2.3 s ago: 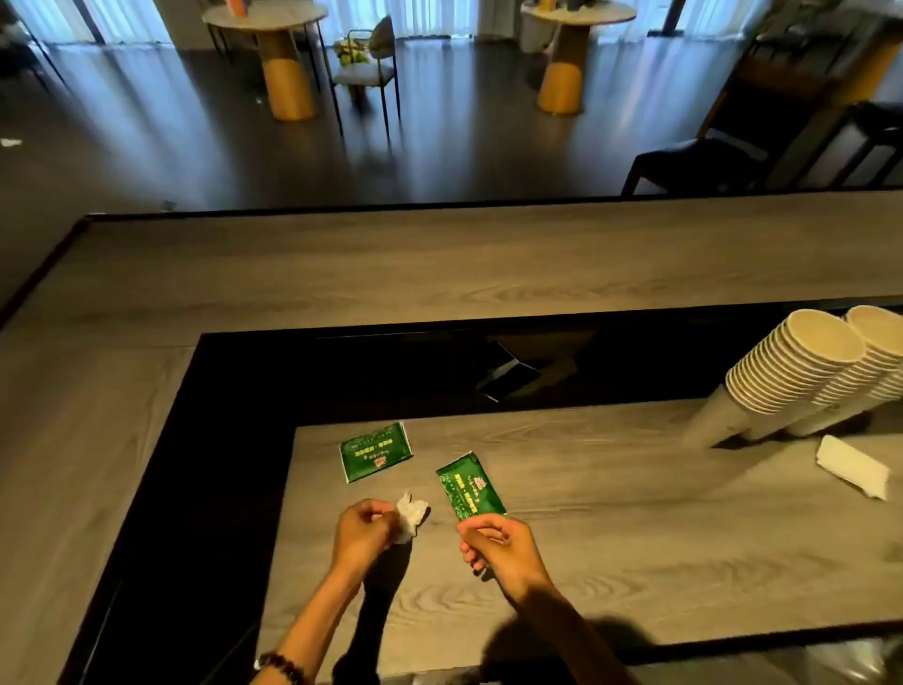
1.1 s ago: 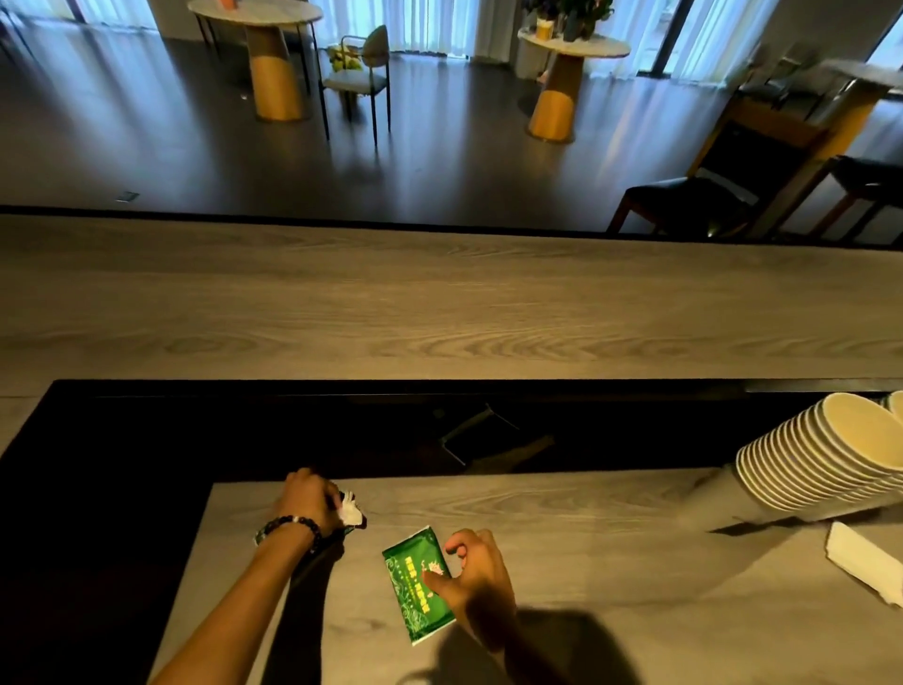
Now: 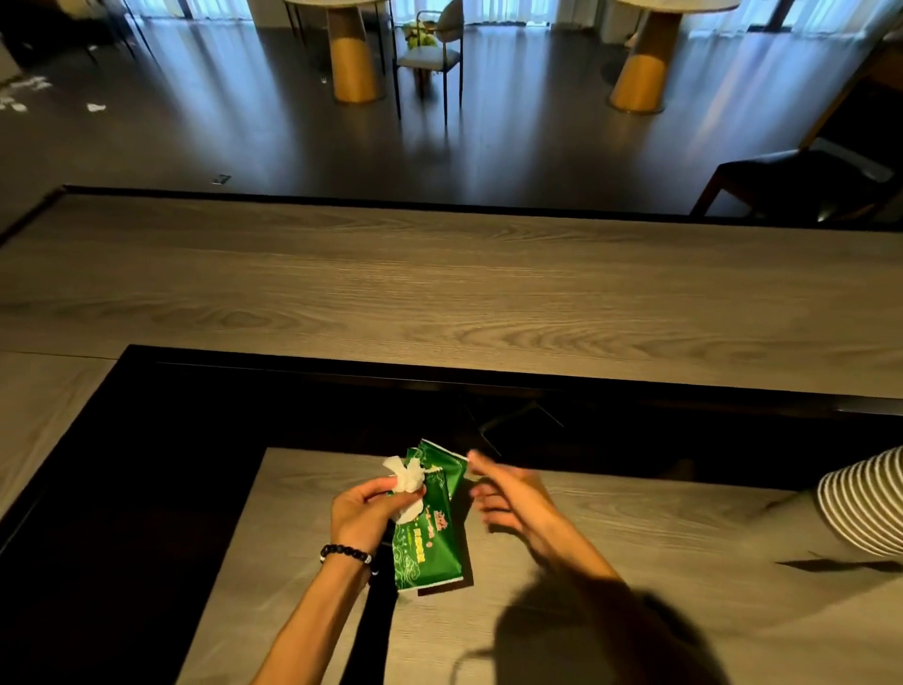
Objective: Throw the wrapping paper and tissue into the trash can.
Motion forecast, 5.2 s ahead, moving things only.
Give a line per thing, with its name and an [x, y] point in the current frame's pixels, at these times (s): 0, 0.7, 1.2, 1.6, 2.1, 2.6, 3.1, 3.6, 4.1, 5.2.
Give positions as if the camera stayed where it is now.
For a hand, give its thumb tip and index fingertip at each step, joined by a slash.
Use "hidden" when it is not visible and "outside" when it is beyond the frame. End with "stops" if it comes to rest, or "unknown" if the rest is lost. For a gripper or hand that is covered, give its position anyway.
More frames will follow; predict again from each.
crumpled white tissue: [406, 482] [413, 500] [643, 478] outside hidden hidden outside outside outside hidden
green wrapper: [426, 541] [444, 568] [636, 579] outside hidden hidden outside outside outside hidden
green wrapper: [443, 470] [469, 483] [748, 544] hidden hidden hidden hidden hidden hidden hidden
green wrapper: [519, 429] [531, 486] [820, 659] hidden hidden hidden outside outside outside hidden
left hand: [422, 502]/[404, 486] [449, 547]/[415, 508] [633, 517]/[658, 506] outside unknown
right hand: [470, 466]/[473, 485] [544, 500]/[538, 487] [793, 649]/[771, 645] outside unknown

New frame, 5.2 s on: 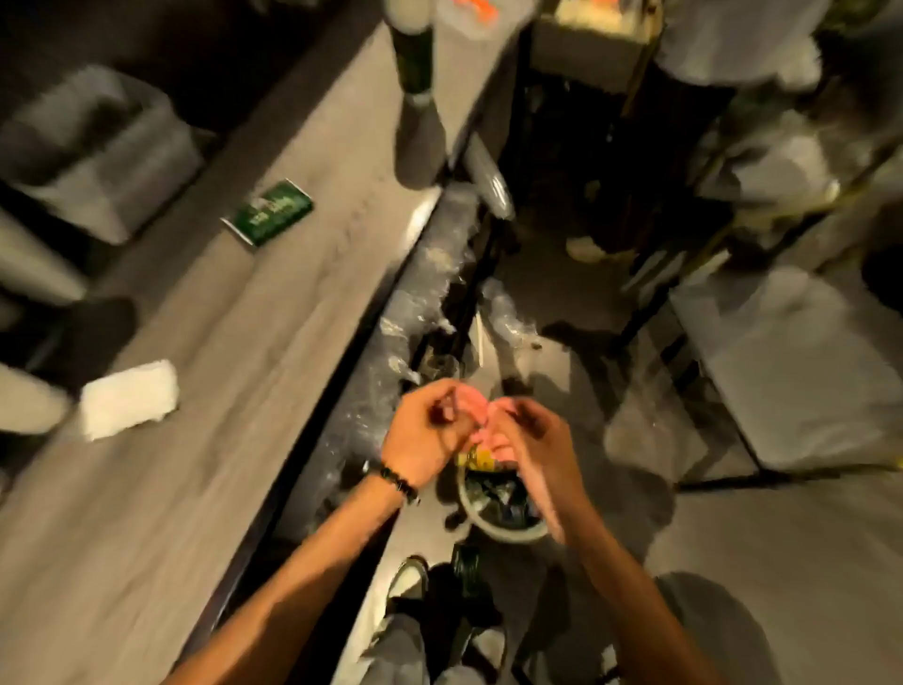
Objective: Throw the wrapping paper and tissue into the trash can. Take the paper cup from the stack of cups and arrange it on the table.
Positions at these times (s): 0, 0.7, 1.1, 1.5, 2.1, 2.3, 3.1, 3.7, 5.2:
left hand: [470, 418]/[478, 412] outside outside outside unknown
right hand: [491, 412]/[484, 416] outside outside outside unknown

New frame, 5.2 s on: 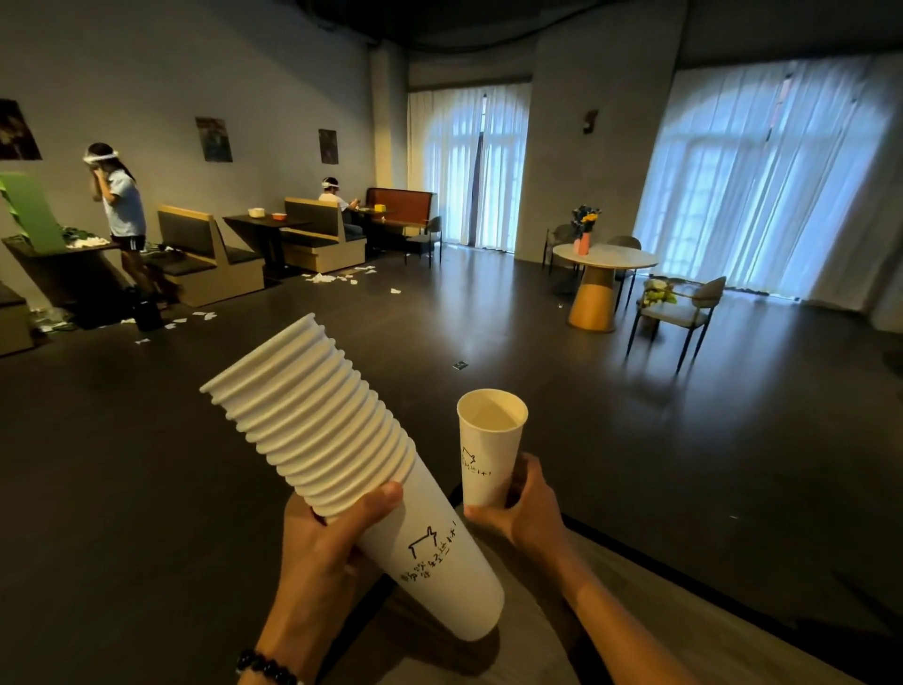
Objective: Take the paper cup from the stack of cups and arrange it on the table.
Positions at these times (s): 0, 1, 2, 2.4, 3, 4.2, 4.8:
stack of white paper cups: [360, 466] [318, 454] [374, 480] [443, 524] [493, 495] [574, 561] outside
white paper cup: hidden [579, 621] [565, 487] [585, 489] stops
white paper cup: hidden hidden hidden hidden [645, 641] [671, 536] [671, 536]
left hand: [400, 501]/[381, 443] [398, 493]/[351, 419] [440, 543]/[400, 455] [500, 591]/[457, 469] [635, 617]/[543, 467] [659, 645]/[597, 494] outside
right hand: [464, 515]/[507, 459] [536, 671]/[560, 550] [530, 543]/[569, 478] [582, 560]/[593, 555] outside/[625, 597] [654, 621]/[691, 564] outside

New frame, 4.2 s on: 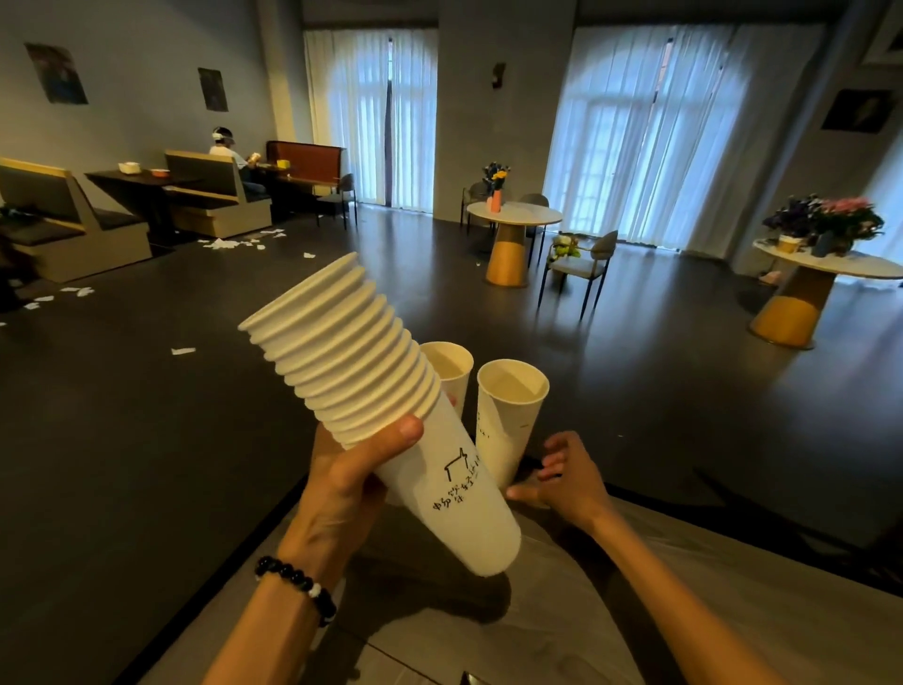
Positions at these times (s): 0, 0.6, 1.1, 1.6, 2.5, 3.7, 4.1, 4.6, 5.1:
stack of white paper cups: [384, 410] [613, 475] [502, 365] [428, 392] [729, 488] [668, 456] outside outside [804, 421]
white paper cup: hidden hidden [682, 516] [581, 445] hidden [735, 525] stops
white paper cup: hidden hidden hidden hidden hidden hidden hidden outside [782, 509]
left hand: [425, 443]/[414, 370] [730, 557]/[634, 436] [597, 415]/[514, 323] [505, 453]/[459, 365] [857, 583]/[769, 467] [758, 540]/[675, 423] outside outside outside/[790, 392]
right hand: [507, 490]/[539, 447] [649, 654]/[630, 554] [625, 558]/[659, 507] [548, 493]/[581, 448] [752, 665]/[734, 555] [685, 549]/[714, 524] outside/[888, 638] [836, 617]/[862, 562] [727, 552]/[763, 496]

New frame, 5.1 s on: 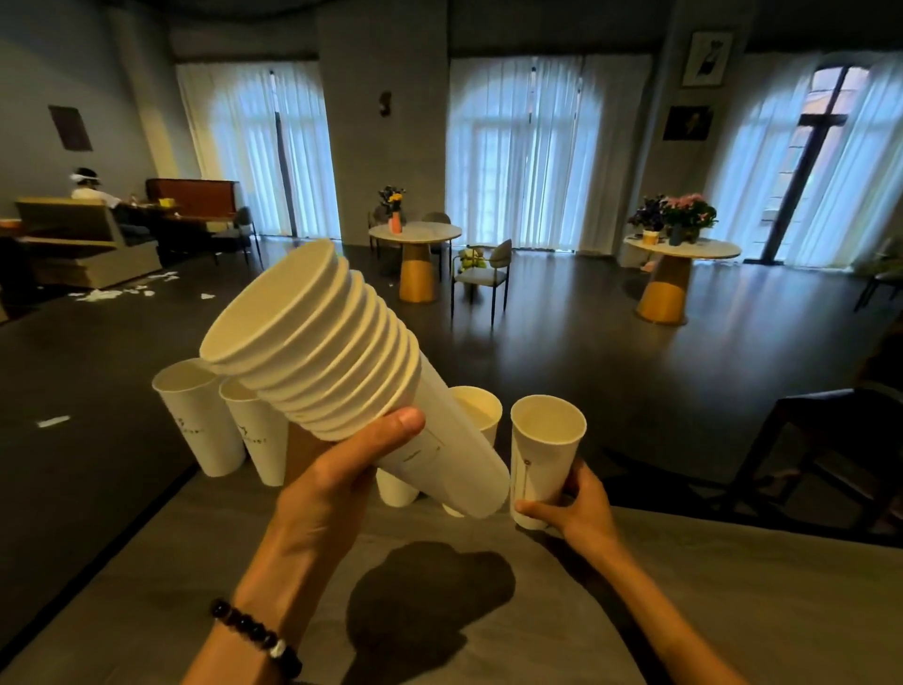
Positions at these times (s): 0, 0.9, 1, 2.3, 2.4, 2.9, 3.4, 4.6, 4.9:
stack of white paper cups: [360, 379] [671, 515] [641, 444] [572, 452] [638, 497] [877, 672] outside [823, 435] [856, 441]
white paper cup: hidden hidden [723, 590] [661, 499] stops
left hand: [415, 465]/[394, 359] [748, 539]/[670, 448] [765, 526]/[651, 425] [628, 500]/[576, 405] [708, 534]/[628, 426] outside/[818, 523] outside/[875, 439] [882, 465]/[766, 371] [862, 465]/[844, 389]
right hand: [517, 506]/[550, 452] [732, 658]/[663, 578] [714, 666]/[675, 566] [619, 536]/[672, 494] [678, 522]/[692, 523] outside outside/[855, 612] [734, 531]/[745, 473] [722, 514]/[736, 468]

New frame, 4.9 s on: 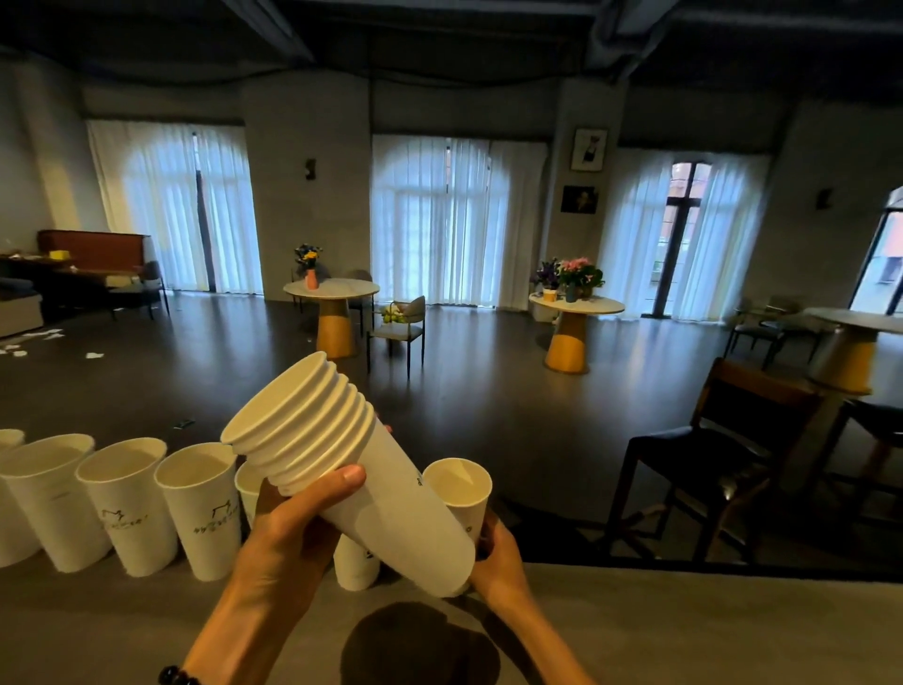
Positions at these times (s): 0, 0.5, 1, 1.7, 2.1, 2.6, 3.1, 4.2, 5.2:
stack of white paper cups: [353, 470] [378, 480] [533, 534] [471, 409] [380, 442] [412, 465] [480, 498] [507, 433] [517, 504]
white paper cup: [460, 501] [517, 603] stops
white paper cup: hidden hidden hidden [640, 632] [563, 567] [555, 535] [586, 547] stops
white paper cup: hidden hidden hidden hidden hidden hidden hidden [638, 566] [607, 528]
left hand: [363, 490]/[341, 428] [389, 509]/[383, 430] [590, 542]/[538, 453] [503, 390]/[439, 332] [376, 427]/[357, 384] [431, 463]/[400, 409] [503, 487]/[462, 427] [553, 423]/[472, 359] [559, 504]/[497, 434]
right hand: [430, 549]/[466, 504] [445, 590]/[488, 546] [579, 547]/[514, 556] [543, 628]/[565, 556] [509, 591]/[539, 537] [514, 573]/[539, 527] [549, 587]/[594, 545] [617, 628]/[638, 567] [591, 602]/[620, 537]

